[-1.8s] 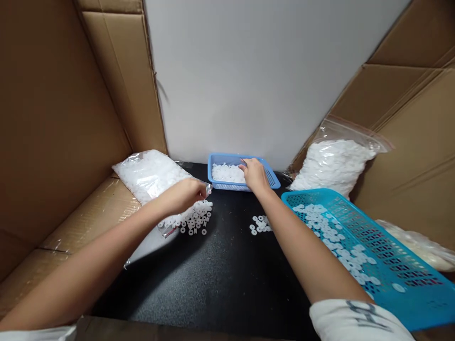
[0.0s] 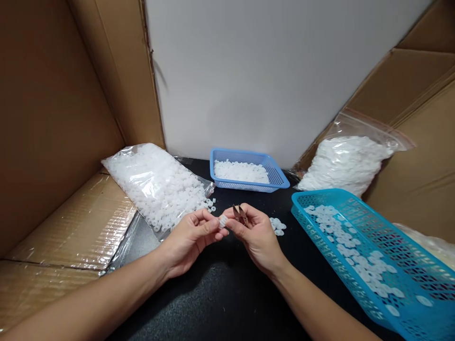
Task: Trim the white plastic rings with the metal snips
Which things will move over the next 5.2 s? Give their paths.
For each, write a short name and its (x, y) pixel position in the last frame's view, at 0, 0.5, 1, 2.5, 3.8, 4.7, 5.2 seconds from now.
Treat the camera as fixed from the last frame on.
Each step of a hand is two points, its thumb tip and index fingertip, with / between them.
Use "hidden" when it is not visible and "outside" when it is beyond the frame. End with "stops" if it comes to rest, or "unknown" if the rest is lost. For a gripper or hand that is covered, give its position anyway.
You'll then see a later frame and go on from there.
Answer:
metal snips: (241, 216) (238, 230) (241, 239) (227, 220) (229, 222) (246, 228) (236, 219)
short stack of white plastic rings: (223, 222) (224, 226) (224, 233) (218, 218) (220, 221) (230, 227) (218, 219)
left hand: (225, 218)/(213, 225) (226, 220)/(218, 226) (229, 230)/(216, 228) (224, 222)/(216, 213) (228, 230)/(219, 211) (226, 228)/(219, 192) (226, 221)/(222, 209)
right hand: (225, 217)/(227, 218) (218, 236)/(225, 223) (219, 244)/(223, 229) (239, 227)/(231, 205) (238, 224)/(222, 209) (222, 227)/(224, 230) (238, 225)/(232, 198)

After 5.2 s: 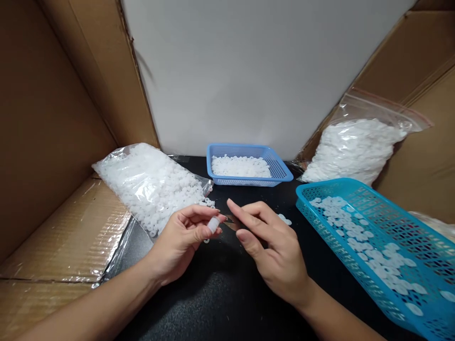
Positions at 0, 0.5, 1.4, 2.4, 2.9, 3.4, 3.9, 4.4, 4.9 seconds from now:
metal snips: (232, 224) (221, 228) (222, 232) (261, 218) (242, 219) (236, 219) (235, 221) (237, 222) (252, 221)
short stack of white plastic rings: (213, 224) (210, 225) (212, 231) (217, 232) (225, 237) (223, 236) (223, 238) (225, 241) (222, 231)
left hand: (221, 228)/(218, 213) (218, 230)/(211, 216) (223, 233)/(214, 221) (227, 240)/(220, 209) (229, 246)/(232, 212) (224, 241)/(222, 202) (225, 245)/(219, 199) (225, 248)/(222, 204) (226, 240)/(222, 233)
right hand: (235, 230)/(227, 201) (234, 232)/(219, 211) (234, 234)/(214, 215) (241, 211)/(244, 225) (225, 233)/(224, 239) (225, 232)/(220, 231) (226, 227)/(219, 238) (226, 233)/(221, 242) (229, 220)/(229, 237)

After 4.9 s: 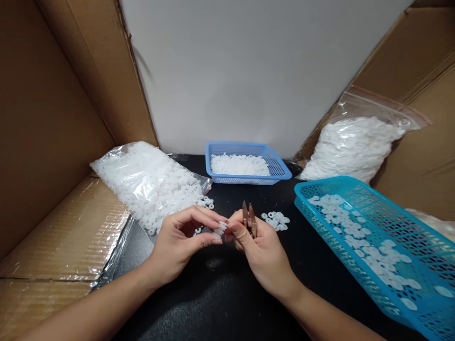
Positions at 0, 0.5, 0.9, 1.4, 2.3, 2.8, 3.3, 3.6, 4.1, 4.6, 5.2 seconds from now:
metal snips: (250, 219) (263, 266) (265, 232) (253, 216) (227, 201) (222, 189) (217, 219) (217, 222) (213, 220) (214, 240) (234, 226)
short stack of white plastic rings: (220, 229) (223, 239) (221, 234) (221, 231) hidden hidden hidden hidden hidden hidden hidden
left hand: (224, 238)/(219, 231) (230, 249)/(216, 242) (226, 246)/(208, 237) (228, 242)/(217, 207) (212, 222)/(218, 200) (190, 210)/(190, 211) (188, 233)/(191, 234) (188, 227)/(193, 229) (192, 205)/(191, 201) (197, 207)/(192, 203) (223, 239)/(219, 229)
right hand: (227, 218)/(227, 235) (230, 235)/(223, 248) (242, 219)/(247, 249) (229, 215)/(230, 218) (210, 196)/(211, 206) (213, 187)/(215, 199) (207, 222)/(206, 223) (209, 225)/(205, 226) (203, 224)/(203, 223) (201, 248)/(198, 245) (213, 234)/(220, 224)

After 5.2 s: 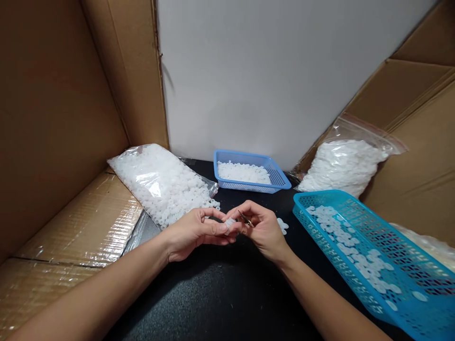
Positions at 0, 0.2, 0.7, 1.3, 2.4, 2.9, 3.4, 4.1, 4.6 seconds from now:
metal snips: (246, 222) (246, 229) (250, 233) stops
tall stack of white plastic rings: (230, 224) (230, 220) (232, 225) (235, 229) (236, 231) stops
left hand: (238, 230)/(231, 225) (237, 224)/(230, 228) (238, 219)/(240, 226) (239, 224)/(241, 232) (236, 221)/(239, 224) (235, 221)/(233, 222) (236, 222)/(227, 222) (239, 226)/(228, 222) (240, 224)/(228, 222)
right hand: (229, 226)/(232, 221) (222, 241)/(227, 216) (227, 236)/(230, 220) (232, 240)/(231, 222) (228, 245)/(234, 225) (226, 247)/(232, 228) stops

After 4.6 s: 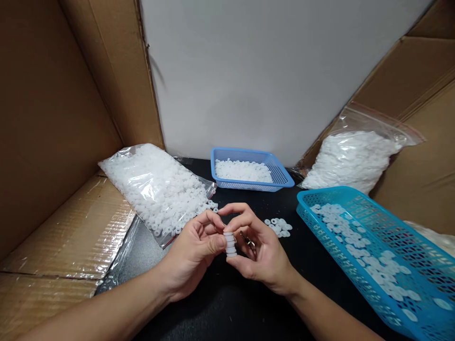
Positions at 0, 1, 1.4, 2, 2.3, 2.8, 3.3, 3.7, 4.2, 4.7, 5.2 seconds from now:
metal snips: (250, 244) (253, 252) (261, 231) (233, 226) (232, 226) (232, 230) (233, 228) (232, 228) (232, 227) (253, 231) (259, 229)
tall stack of white plastic rings: (230, 244) (234, 253) (234, 245) (219, 221) (220, 223) (222, 226) (222, 227) (223, 228) (223, 228) (225, 231) (228, 235)
left hand: (235, 234)/(222, 230) (228, 240)/(239, 249) (234, 252)/(232, 236) (227, 234)/(215, 217) (230, 236)/(216, 219) (231, 239)/(217, 227) (232, 237)/(219, 225) (233, 240)/(220, 226) (234, 239)/(222, 225) (236, 244)/(223, 226) (234, 256)/(232, 222)
right hand: (223, 260)/(228, 236) (232, 267)/(222, 243) (247, 243)/(233, 217) (241, 231)/(237, 207) (242, 232)/(237, 207) (242, 231)/(233, 208) (242, 232)/(229, 206) (243, 233)/(227, 209) (246, 231)/(227, 210) (250, 233)/(227, 218) (256, 217)/(237, 199)

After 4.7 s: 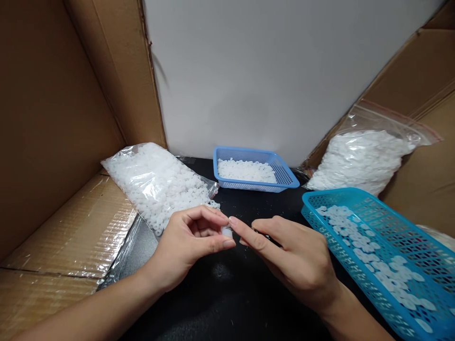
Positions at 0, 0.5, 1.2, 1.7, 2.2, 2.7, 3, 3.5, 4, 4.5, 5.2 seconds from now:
metal snips: (256, 233) (263, 231) (274, 228) (251, 222) (255, 213) (277, 217) (255, 212) (243, 220) (243, 220) (245, 219) (255, 228)
tall stack of white plastic rings: (227, 232) (230, 237) (232, 240) (228, 232) (225, 225) (226, 231) (229, 235) (231, 236) (230, 239) (230, 239) (223, 228)
left hand: (238, 247)/(225, 228) (237, 258)/(234, 223) (240, 257)/(242, 231) (234, 240)/(243, 233) (230, 231)/(228, 225) (231, 247)/(226, 206) (238, 247)/(236, 217) (234, 245)/(232, 207) (228, 244)/(237, 210) (224, 243)/(235, 203) (223, 237)/(227, 199)
right hand: (253, 234)/(230, 219) (259, 219)/(240, 199) (246, 222)/(244, 238) (230, 230)/(234, 235) (236, 223)/(235, 230) (285, 223)/(285, 225) (243, 209)/(238, 228) (232, 234)/(230, 240) (235, 226)/(229, 242) (231, 236)/(224, 233) (222, 242)/(232, 223)

